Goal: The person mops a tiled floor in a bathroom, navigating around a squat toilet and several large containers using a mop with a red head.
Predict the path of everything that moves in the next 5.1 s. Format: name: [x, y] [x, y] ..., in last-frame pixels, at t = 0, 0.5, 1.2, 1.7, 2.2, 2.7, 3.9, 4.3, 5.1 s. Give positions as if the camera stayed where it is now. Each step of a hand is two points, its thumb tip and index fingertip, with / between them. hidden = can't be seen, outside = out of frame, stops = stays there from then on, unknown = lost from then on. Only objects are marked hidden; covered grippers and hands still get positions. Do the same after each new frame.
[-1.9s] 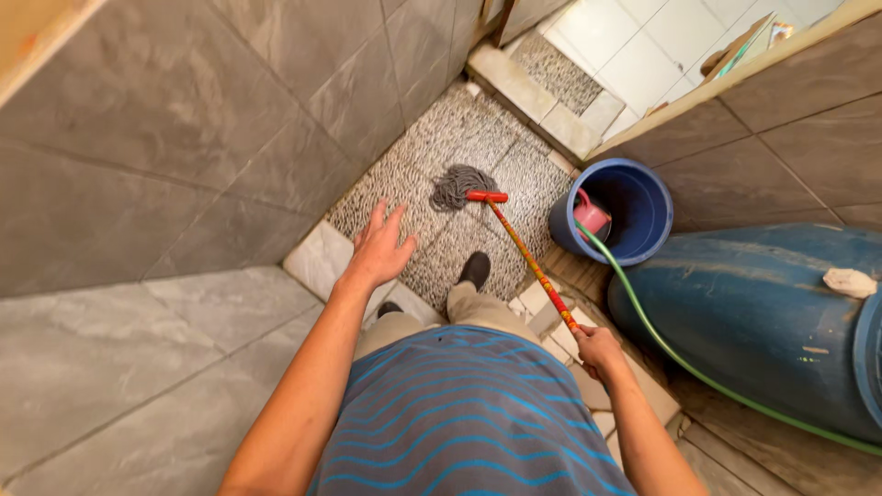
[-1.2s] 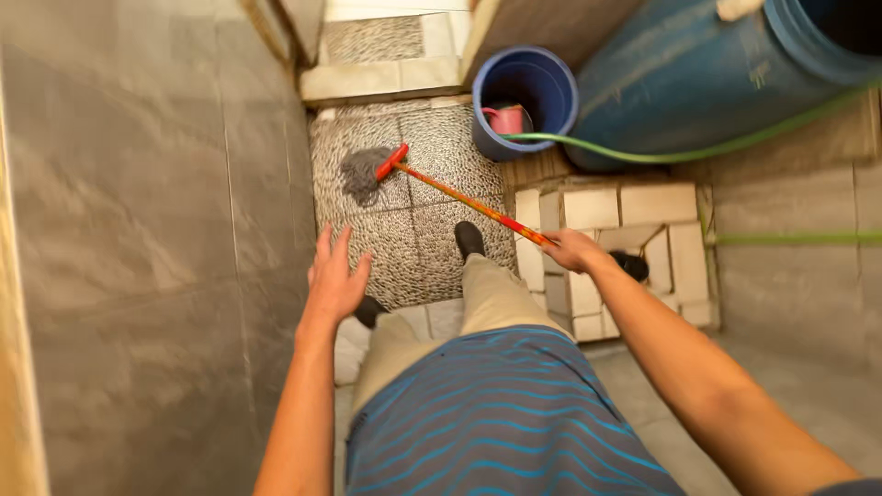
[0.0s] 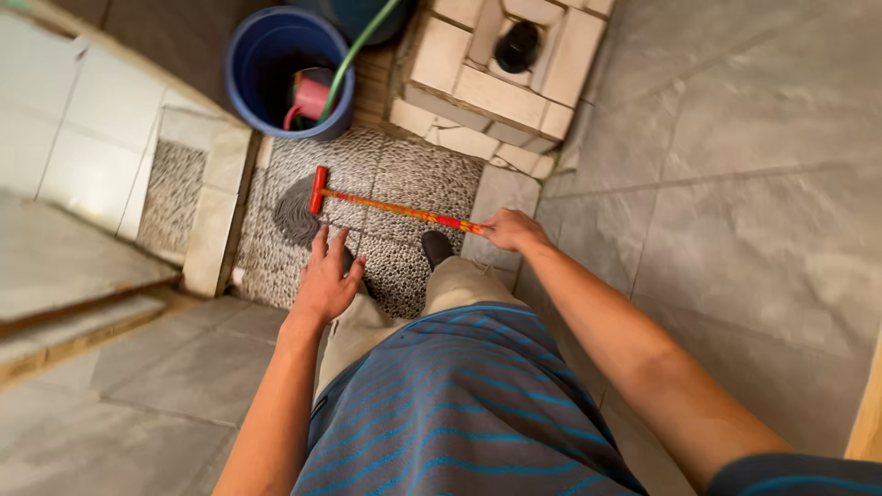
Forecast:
mop with red head and orange handle: [393, 208] [468, 277] [431, 245] [435, 246] [353, 233] [263, 207] [391, 271] [391, 241] [503, 301]
left hand: [359, 261]/[339, 228] [279, 246]/[273, 210] [363, 297]/[355, 260] [331, 304]/[311, 269] [197, 259]/[183, 227] [134, 230]/[129, 196] [293, 236]/[295, 199] [337, 278]/[325, 243] [367, 280]/[362, 243]
right hand: [481, 232]/[481, 229] [542, 380]/[548, 376] [497, 319]/[497, 310] [510, 315]/[510, 298] [434, 302]/[431, 277] [338, 282]/[346, 265] [456, 365]/[459, 340] [458, 297]/[461, 280] [561, 399]/[564, 379]

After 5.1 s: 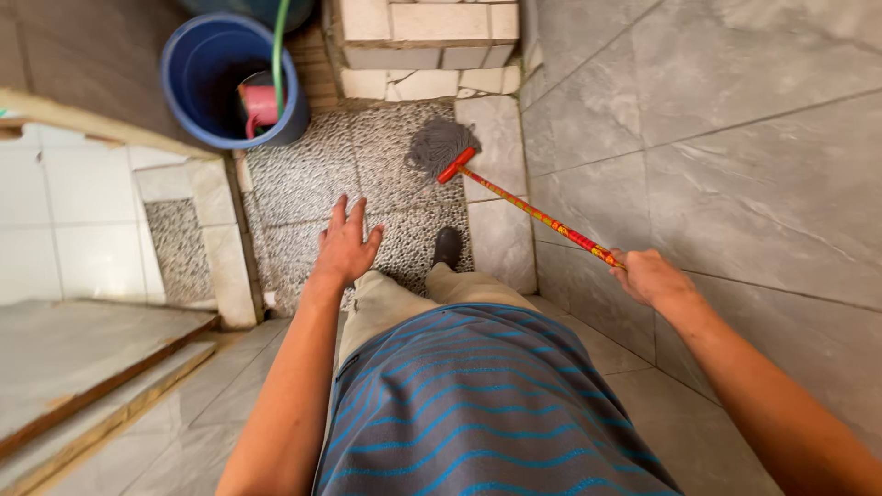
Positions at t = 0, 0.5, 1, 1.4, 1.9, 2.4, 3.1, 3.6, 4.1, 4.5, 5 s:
mop with red head and orange handle: [521, 204] [348, 225] [362, 203] [464, 218] [388, 211] [357, 185] [406, 148] [338, 135] [323, 115] [308, 123] [346, 87]
left hand: [381, 229]/[362, 198] [298, 269]/[273, 247] [246, 244]/[226, 217] [226, 218]/[212, 185] [283, 228]/[275, 195] [280, 246]/[254, 222] [369, 238]/[334, 228] [339, 196]/[306, 201] [364, 227]/[335, 251] [427, 170]/[405, 206] [484, 183]/[465, 220]
right hand: [615, 271]/[611, 252] [450, 256]/[446, 242] [471, 252]/[475, 235] [531, 299]/[540, 291] [470, 266]/[472, 249] [446, 204]/[450, 203] [502, 113]/[502, 108] [423, 59]/[412, 61] [380, 1]/[369, 8] [348, 19]/[337, 28] outside

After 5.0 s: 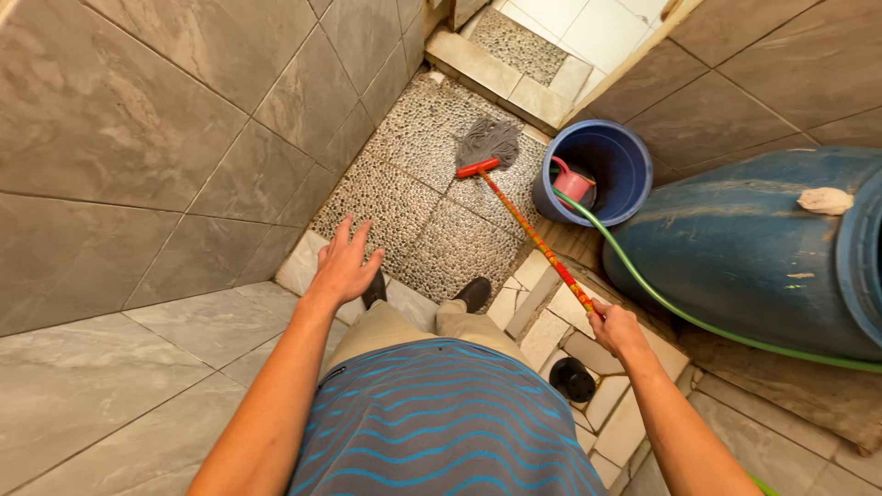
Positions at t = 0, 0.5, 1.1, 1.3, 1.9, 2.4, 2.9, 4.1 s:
mop with red head and orange handle: [524, 225] [421, 244] [412, 241] [467, 281] [488, 230] [494, 174] [475, 217] [431, 175]
left hand: [380, 252]/[366, 220] [289, 243]/[276, 213] [247, 232]/[243, 200] [275, 231]/[273, 198] [352, 215]/[347, 179] [391, 252]/[363, 222] [359, 306]/[334, 288] [406, 348]/[373, 356]
right hand: [587, 313]/[590, 300] [498, 313]/[500, 307] [478, 338]/[485, 328] [505, 385]/[518, 374] [529, 319]/[538, 307] [551, 218]/[554, 210] [592, 236]/[581, 221] [534, 98]/[524, 92]

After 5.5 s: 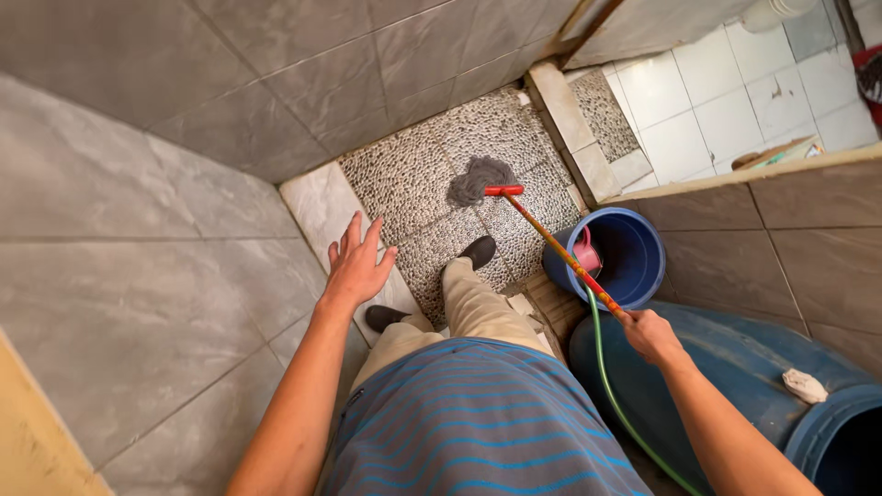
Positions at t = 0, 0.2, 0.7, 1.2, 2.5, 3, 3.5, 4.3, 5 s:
mop with red head and orange handle: [551, 240] [566, 216] [582, 167] [562, 218] [465, 246] [468, 223] [568, 176] [477, 194] [460, 187]
left hand: [394, 253]/[377, 219] [451, 221]/[440, 186] [558, 156]/[560, 119] [560, 121]/[576, 105] [481, 134]/[514, 140] [528, 153]/[553, 170] [651, 93]/[670, 112] [623, 107]/[640, 128] [603, 118]/[617, 143]
right hand: [620, 315]/[621, 316] [615, 290]/[613, 291] [614, 238]/[612, 242] [562, 315]/[557, 320] [372, 271]/[384, 279] [368, 223]/[374, 230] [489, 161]/[488, 168] [387, 159]/[378, 175] [368, 157]/[367, 173]

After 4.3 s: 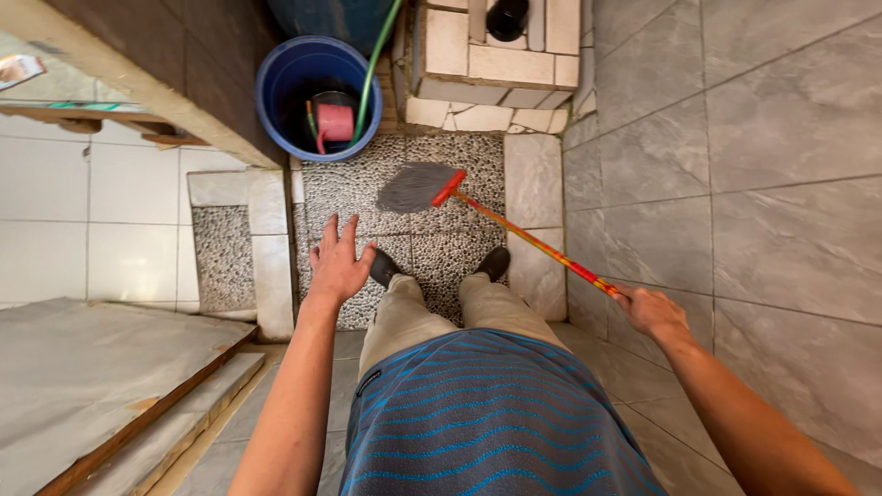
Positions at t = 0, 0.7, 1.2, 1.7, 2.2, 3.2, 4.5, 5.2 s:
mop with red head and orange handle: [518, 231] [544, 244] [413, 231] [460, 223] [610, 259] [489, 209] [376, 232] [581, 259]
left hand: [374, 245]/[352, 216] [409, 244]/[391, 213] [379, 261]/[357, 233] [381, 246]/[362, 217] [452, 197]/[444, 164] [487, 266]/[456, 240] [299, 255]/[281, 222] [363, 232]/[353, 199]
right hand: [614, 294]/[615, 284] [646, 300]/[640, 289] [503, 266]/[507, 263] [565, 275]/[560, 264] [678, 334]/[677, 330] [576, 234]/[568, 227] [477, 272]/[473, 261] [652, 329]/[653, 324]

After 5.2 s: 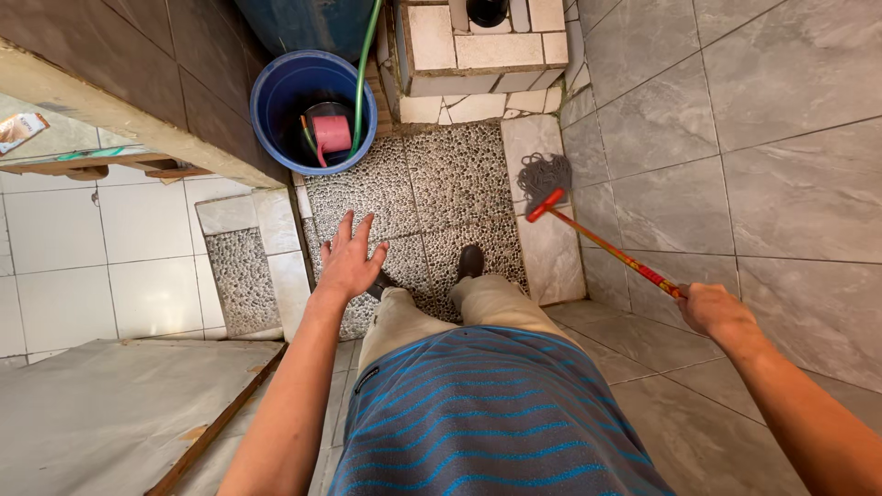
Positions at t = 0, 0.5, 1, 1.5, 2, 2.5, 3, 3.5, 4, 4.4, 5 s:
mop with red head and orange handle: [598, 240] [509, 213] [497, 189] [466, 188] [404, 208] [367, 250] [528, 246] [492, 253] [387, 236] [440, 239] [541, 244]
left hand: [383, 245]/[368, 214] [454, 259]/[431, 230] [456, 261]/[426, 235] [396, 273]/[364, 250] [277, 275]/[253, 245] [259, 277]/[234, 248] [316, 272]/[296, 241] [313, 270]/[293, 238] [274, 279]/[249, 247] [286, 266]/[264, 234] [336, 235]/[318, 203]
right hand: [679, 301]/[679, 296] [613, 250]/[604, 244] [594, 209]/[586, 191] [550, 199]/[547, 181] [456, 226]/[453, 224] [411, 257]/[414, 252] [583, 282]/[589, 278] [536, 279]/[543, 276] [440, 259]/[440, 258] [517, 284]/[521, 282] [586, 297]/[589, 310]

